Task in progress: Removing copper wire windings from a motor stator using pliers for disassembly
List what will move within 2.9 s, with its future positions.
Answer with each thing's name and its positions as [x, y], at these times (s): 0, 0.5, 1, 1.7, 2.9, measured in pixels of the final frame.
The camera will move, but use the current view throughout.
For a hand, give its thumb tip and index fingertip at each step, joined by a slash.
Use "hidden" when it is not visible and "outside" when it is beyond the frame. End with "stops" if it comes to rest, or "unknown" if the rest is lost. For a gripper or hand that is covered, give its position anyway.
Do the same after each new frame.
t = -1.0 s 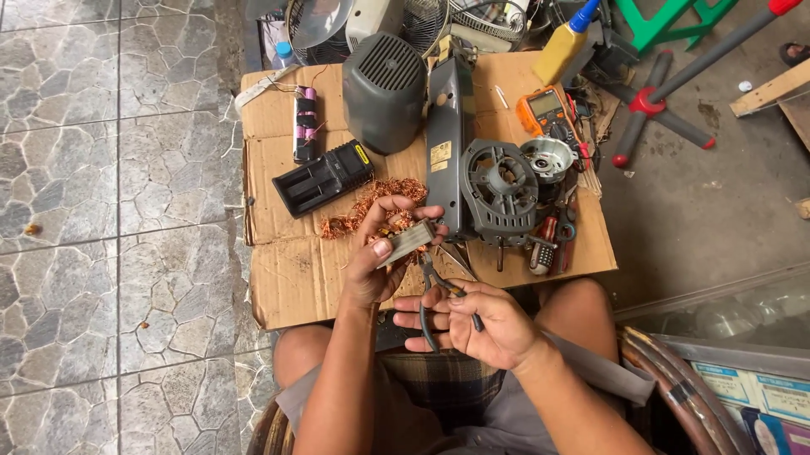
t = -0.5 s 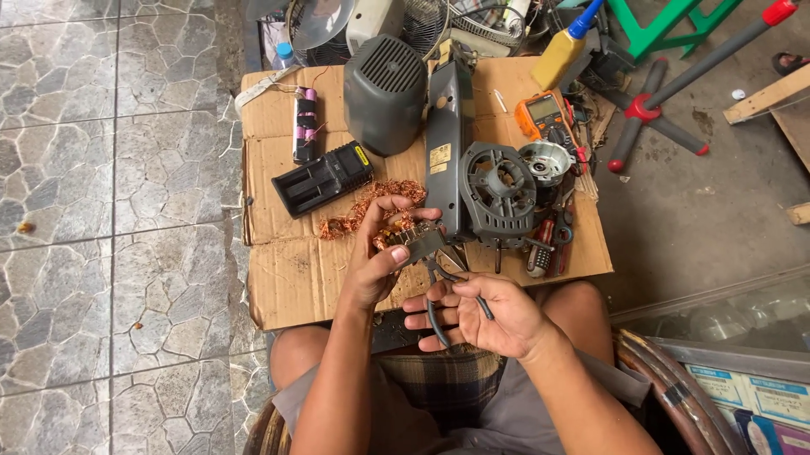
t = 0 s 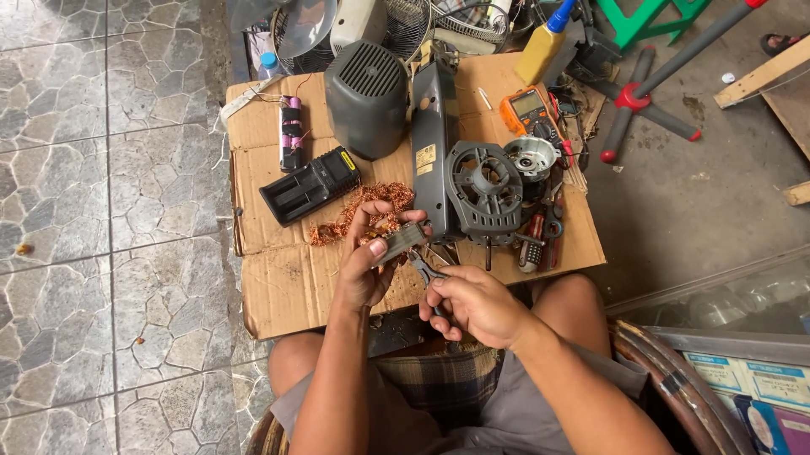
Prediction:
left hand: [382, 249]/[390, 209] [368, 235]/[389, 209] [376, 249]/[386, 206] [400, 260]/[385, 207] [394, 240]/[395, 217]
right hand: [436, 283]/[429, 303] [433, 285]/[441, 300] [445, 290]/[425, 307] [439, 278]/[420, 291] [441, 282]/[446, 293]

